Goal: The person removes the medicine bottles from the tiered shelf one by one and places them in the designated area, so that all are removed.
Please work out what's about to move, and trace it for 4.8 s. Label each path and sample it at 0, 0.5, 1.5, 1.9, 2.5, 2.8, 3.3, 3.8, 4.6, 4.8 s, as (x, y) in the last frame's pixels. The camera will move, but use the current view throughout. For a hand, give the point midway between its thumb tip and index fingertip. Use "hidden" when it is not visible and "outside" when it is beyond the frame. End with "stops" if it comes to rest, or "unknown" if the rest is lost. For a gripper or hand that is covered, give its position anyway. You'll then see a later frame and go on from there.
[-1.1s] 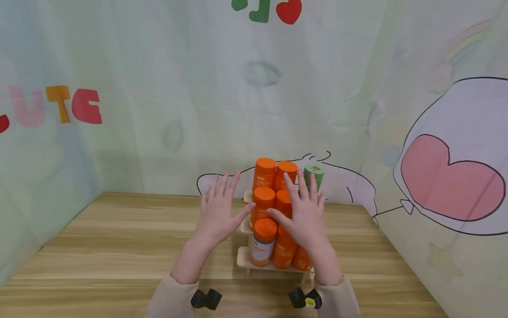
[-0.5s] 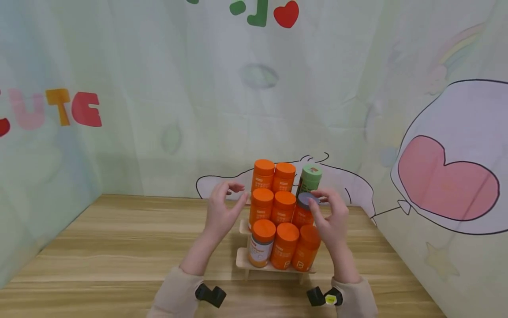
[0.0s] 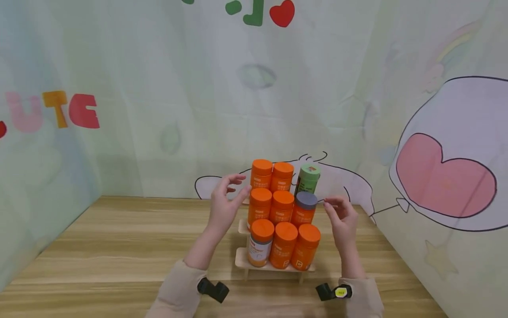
orange medicine bottle: (261, 177) (261, 177) (261, 177) (258, 176) (230, 176) (220, 183) (220, 200) (222, 214) (228, 224) (229, 225)
left hand: (239, 181) (241, 174) (253, 171) (249, 170) (222, 168) (213, 176) (210, 191) (214, 205) (219, 215) (220, 217)
right hand: (316, 201) (308, 216) (302, 226) stops

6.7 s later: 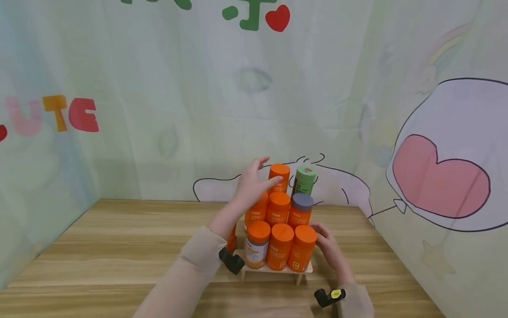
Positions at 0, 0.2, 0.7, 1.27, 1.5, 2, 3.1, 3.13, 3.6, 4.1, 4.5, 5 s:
orange medicine bottle: (279, 181) (279, 181) (278, 182) (272, 175) (262, 170) (232, 175) (201, 213) (202, 215) (204, 227) (206, 232) (208, 232) (210, 227)
left hand: (265, 166) (269, 170) (268, 174) (261, 167) (252, 161) (223, 165) (193, 203) (193, 204) (197, 218) (199, 223) (201, 223) (204, 214)

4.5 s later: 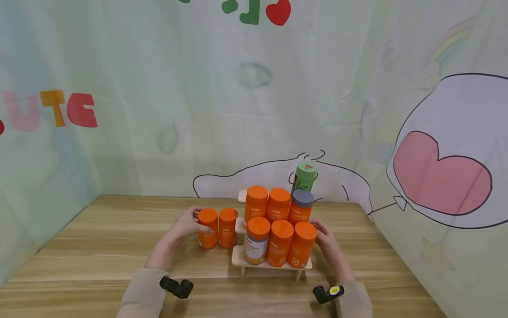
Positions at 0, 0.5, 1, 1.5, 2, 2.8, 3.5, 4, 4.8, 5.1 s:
green medicine bottle: (303, 180) (303, 180) (303, 180) (303, 180) (303, 180) (304, 178) (289, 167) (259, 164) (209, 178) (194, 186)
left hand: (201, 220) (204, 211) (206, 177) (244, 151) (284, 150) (298, 173) (283, 157) (253, 153) (203, 167) (189, 174)

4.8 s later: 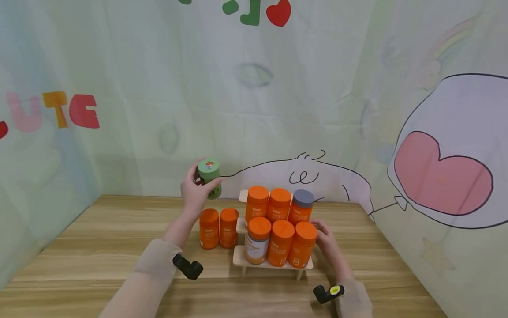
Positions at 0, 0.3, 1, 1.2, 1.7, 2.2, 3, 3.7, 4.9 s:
green medicine bottle: (210, 178) (196, 186) (185, 205) (185, 211) (187, 225) (190, 229) stops
left hand: (204, 167) (190, 174) (179, 192) (180, 199) (184, 214) (186, 218) (184, 209) (200, 179) (251, 191)

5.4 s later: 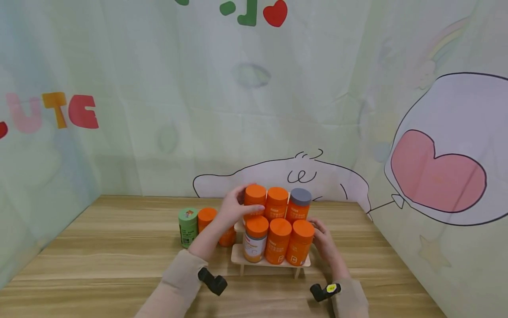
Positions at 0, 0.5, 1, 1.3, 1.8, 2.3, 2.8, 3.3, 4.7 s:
orange medicine bottle: (254, 204) (251, 204) (234, 206) (226, 207) (217, 218) (218, 231) (219, 240) (220, 246) (222, 252)
left hand: (251, 193) (246, 193) (230, 192) (222, 194) (214, 207) (216, 221) (217, 230) (217, 235) (217, 211)

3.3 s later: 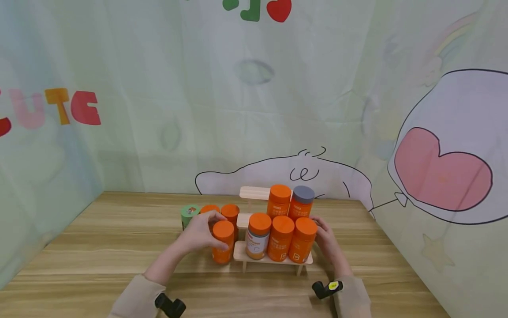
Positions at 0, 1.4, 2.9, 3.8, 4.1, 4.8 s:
orange medicine bottle: (279, 203) (279, 203) (279, 203) (274, 201) (265, 196) (228, 189)
left hand: (220, 232) (220, 208) (273, 197) (267, 192) (258, 186) (221, 180)

